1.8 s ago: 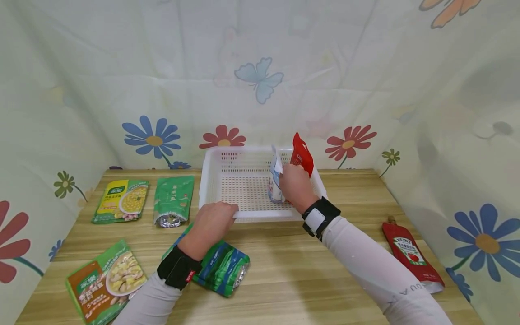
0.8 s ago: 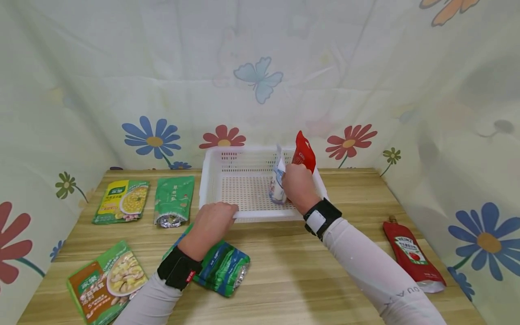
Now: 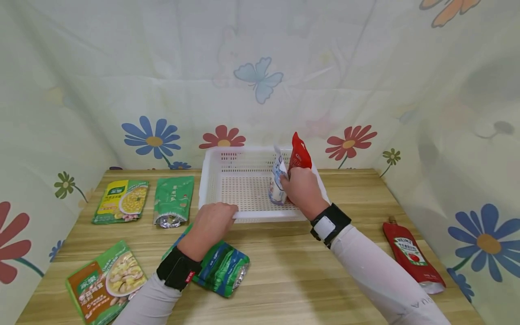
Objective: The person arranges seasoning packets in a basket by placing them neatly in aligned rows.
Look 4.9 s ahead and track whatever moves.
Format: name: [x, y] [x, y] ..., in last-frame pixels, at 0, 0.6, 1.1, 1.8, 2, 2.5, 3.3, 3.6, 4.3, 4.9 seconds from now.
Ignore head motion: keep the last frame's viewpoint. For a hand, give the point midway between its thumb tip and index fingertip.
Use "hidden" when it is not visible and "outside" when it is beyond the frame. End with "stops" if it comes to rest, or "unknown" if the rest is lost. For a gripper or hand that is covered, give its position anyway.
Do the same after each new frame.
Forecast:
left hand: [240, 215] [240, 216] [240, 216] [243, 216] [242, 217] [211, 233] [191, 231] [195, 240] [200, 244] [199, 240]
right hand: [286, 180] [290, 197] [286, 213] stops

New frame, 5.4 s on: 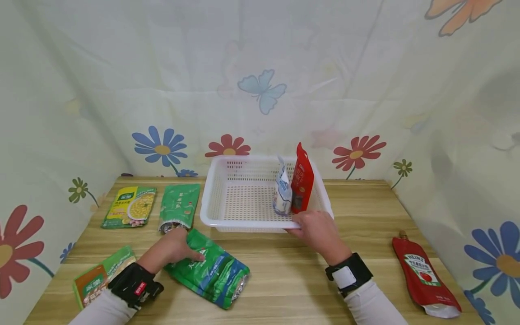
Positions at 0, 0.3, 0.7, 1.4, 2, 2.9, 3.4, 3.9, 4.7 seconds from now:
green pouch with blue band: [208, 267] [207, 269] [206, 267] [210, 267] [214, 265] [231, 260] [235, 257] [241, 254] [243, 257]
left hand: [202, 246] [202, 245] [203, 245] [214, 242] [225, 244] [240, 243] [242, 237] [249, 240] [252, 240]
right hand: [291, 226] [290, 225] [290, 224] [290, 224] [290, 224] [286, 223] [274, 234] [250, 255] [239, 252]

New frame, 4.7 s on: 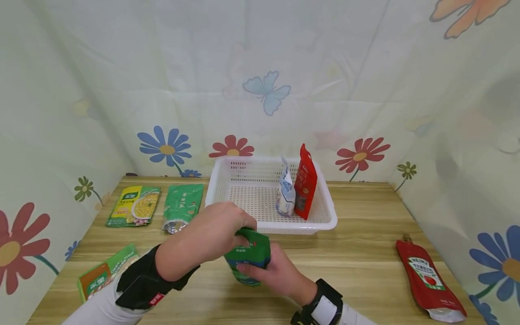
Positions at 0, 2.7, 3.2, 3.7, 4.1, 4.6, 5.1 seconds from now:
green pouch with blue band: [249, 255] [256, 206] [253, 208] [250, 217] [252, 215] [253, 210] [258, 190]
left hand: [256, 240] [269, 210] [258, 213] [255, 206] [255, 204] [256, 197] [263, 171]

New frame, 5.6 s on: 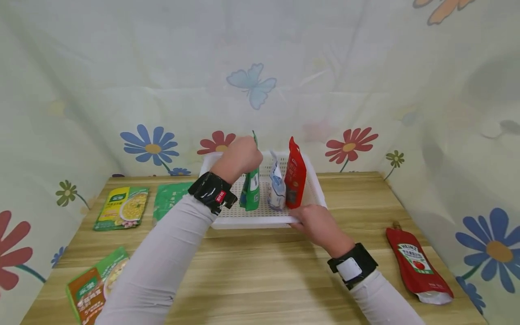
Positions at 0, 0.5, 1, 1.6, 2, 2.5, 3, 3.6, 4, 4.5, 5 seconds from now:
green pouch with blue band: [252, 181] [256, 182] [261, 188] [261, 195] [261, 195] [262, 195] [262, 193] [261, 184] stops
left hand: [257, 158] [263, 163] [267, 171] [269, 176] [270, 176] [271, 177] [270, 177] [266, 184] [231, 182] [173, 202] [168, 214]

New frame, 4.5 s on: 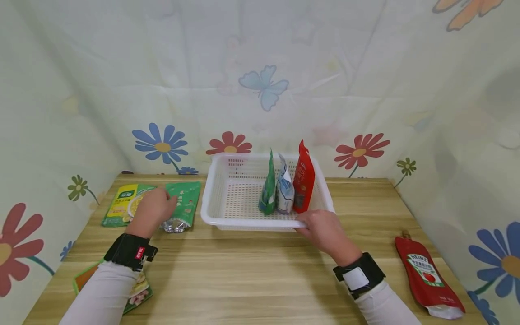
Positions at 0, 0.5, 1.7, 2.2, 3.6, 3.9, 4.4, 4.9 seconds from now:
green salt pouch with white lettering: [183, 205] [180, 206] [180, 204] [179, 202] [179, 188] [213, 203] [237, 212] [255, 221]
left hand: [181, 201] [175, 213] [188, 213] [184, 209] [193, 198] [222, 210] [243, 221] [259, 228]
right hand: [297, 224] [297, 224] [296, 225] [296, 225] [295, 226] [294, 226] [279, 222] [268, 217]

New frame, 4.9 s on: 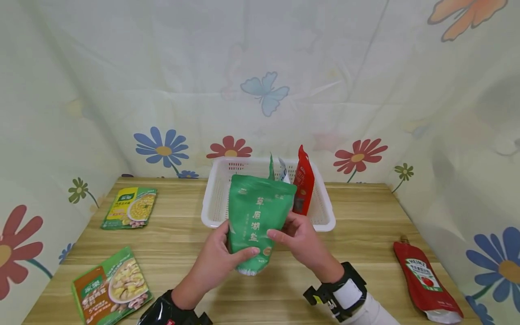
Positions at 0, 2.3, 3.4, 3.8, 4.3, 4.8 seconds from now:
green salt pouch with white lettering: [257, 222] [271, 191] [250, 199] [251, 201] [250, 198] [250, 190]
left hand: [259, 230] [284, 203] [254, 201] [254, 202] [254, 195] [255, 171]
right hand: [268, 220] [276, 223] [273, 232] [291, 230] [297, 229] [297, 229]

